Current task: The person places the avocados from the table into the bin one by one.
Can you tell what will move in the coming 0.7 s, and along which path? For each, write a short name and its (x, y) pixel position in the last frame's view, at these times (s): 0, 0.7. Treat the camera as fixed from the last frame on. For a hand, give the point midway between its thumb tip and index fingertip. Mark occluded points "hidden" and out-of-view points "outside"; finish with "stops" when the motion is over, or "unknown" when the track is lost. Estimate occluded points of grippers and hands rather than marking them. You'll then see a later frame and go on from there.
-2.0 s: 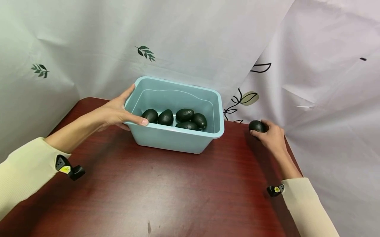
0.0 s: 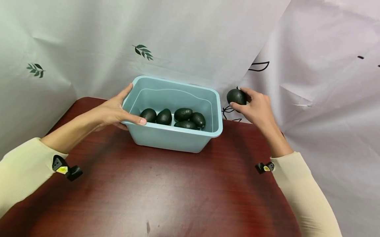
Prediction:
dark green avocado: (236, 97) (226, 92)
right hand: (235, 95) (223, 89)

